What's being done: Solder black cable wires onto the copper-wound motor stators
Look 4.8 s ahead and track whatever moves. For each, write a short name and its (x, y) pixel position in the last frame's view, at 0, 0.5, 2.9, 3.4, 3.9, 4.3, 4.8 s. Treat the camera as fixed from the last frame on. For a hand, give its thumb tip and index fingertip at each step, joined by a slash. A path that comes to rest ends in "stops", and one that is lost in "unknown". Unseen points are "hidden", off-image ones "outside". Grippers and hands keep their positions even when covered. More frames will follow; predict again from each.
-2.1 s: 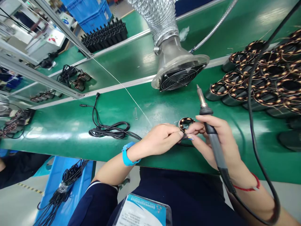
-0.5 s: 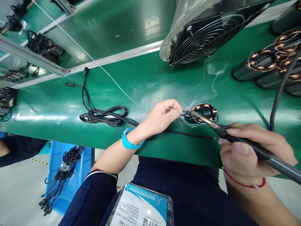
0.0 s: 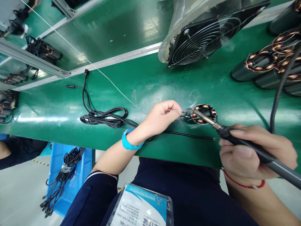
soldering iron: (247, 146) (244, 138) hidden hidden (247, 157) (235, 142) (254, 154)
thin silver solder wire: (99, 70) (99, 67) (100, 79) (101, 79) (102, 81) (101, 80) (99, 77)
left hand: (180, 112)/(180, 116) (181, 112)/(180, 116) (182, 123)/(181, 123) stops
right hand: (231, 143)/(232, 125) (212, 131)/(242, 115) unknown

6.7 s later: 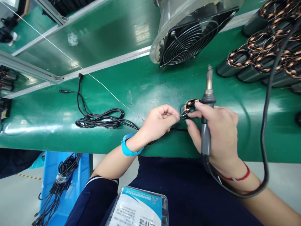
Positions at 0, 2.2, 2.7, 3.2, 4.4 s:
soldering iron: (206, 122) (233, 151) (231, 151) hidden (214, 119)
thin silver solder wire: (94, 78) (102, 68) (104, 67) (103, 68) (99, 61)
left hand: (179, 117)/(177, 118) (173, 112)/(177, 115) stops
right hand: (187, 119)/(191, 102) (206, 142)/(212, 136) (205, 142)/(211, 134) unknown

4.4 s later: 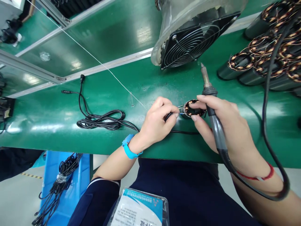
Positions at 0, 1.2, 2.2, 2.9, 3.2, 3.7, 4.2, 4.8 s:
soldering iron: (215, 122) (203, 117) (270, 107) (228, 112) (201, 121) (203, 119) (207, 118) (221, 112)
copper-wound motor stator: (194, 109) (189, 114) (143, 81) stops
copper-wound motor stator: hidden hidden (245, 61) (193, 113) (185, 125) (189, 124) (194, 121) (199, 113)
coiled black cable: (103, 120) (104, 120) (97, 121) (102, 120) stops
thin silver solder wire: (101, 64) (94, 76) (73, 47) (66, 75) (69, 79) (78, 69) (81, 79) (85, 70)
left hand: (175, 113)/(178, 116) (186, 108)/(178, 112) (124, 70)/(129, 73) (169, 115)/(168, 118) (170, 117)/(168, 121) (186, 113)/(181, 119) (188, 120)/(182, 126) (186, 131)/(184, 129)
right hand: (191, 117)/(192, 97) (185, 118)/(184, 102) (248, 109)/(235, 95) (209, 113)/(202, 111) (185, 131)/(183, 117) (182, 130)/(183, 115) (185, 127)/(186, 111) (196, 122)/(205, 100)

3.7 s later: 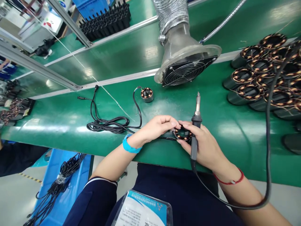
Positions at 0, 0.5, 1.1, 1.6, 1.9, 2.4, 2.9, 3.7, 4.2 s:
soldering iron: (195, 131) (198, 130) (208, 125) (248, 149) (246, 146) (228, 142) (222, 136) (233, 143) (228, 150)
copper-wound motor stator: (182, 133) (186, 131) (191, 125) stops
thin silver solder wire: (101, 86) (102, 93) (105, 85) (105, 89) (106, 89) (107, 88) (118, 83) (116, 89) (119, 91)
left hand: (180, 124)/(176, 129) (182, 130)/(177, 135) (181, 140)/(180, 138) (180, 144)/(173, 144) (179, 143)/(176, 144) (186, 128)/(179, 130) (192, 134)/(189, 131) (175, 126)/(175, 128) (177, 126)/(175, 128)
right hand: (178, 138)/(178, 126) (181, 136)/(181, 122) (190, 133)/(195, 115) (213, 137)/(227, 123) (210, 140)/(229, 125) (198, 138)/(211, 122) (194, 137)/(206, 122) (224, 141)/(220, 130) (233, 153)/(212, 144)

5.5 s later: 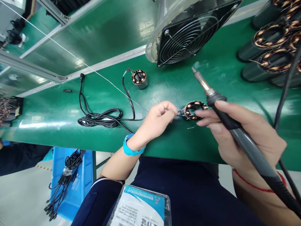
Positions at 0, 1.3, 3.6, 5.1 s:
soldering iron: (234, 129) (209, 121) (241, 147) (214, 131)
thin silver solder wire: (100, 75) (109, 55) (102, 72) (107, 64)
left hand: (176, 112)/(174, 116) (177, 117)/(181, 121) (175, 116)/(175, 120) (173, 116)/(178, 122)
right hand: (205, 127)/(217, 103) (184, 119)/(195, 95) (207, 137)/(223, 124) (190, 125)/(192, 105)

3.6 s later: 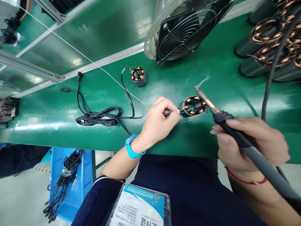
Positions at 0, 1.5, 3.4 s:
soldering iron: (241, 139) (214, 125) (236, 145)
thin silver solder wire: (100, 68) (105, 60) (109, 68)
right hand: (207, 132)/(223, 117) (190, 120)/(191, 100) (206, 137)/(226, 127)

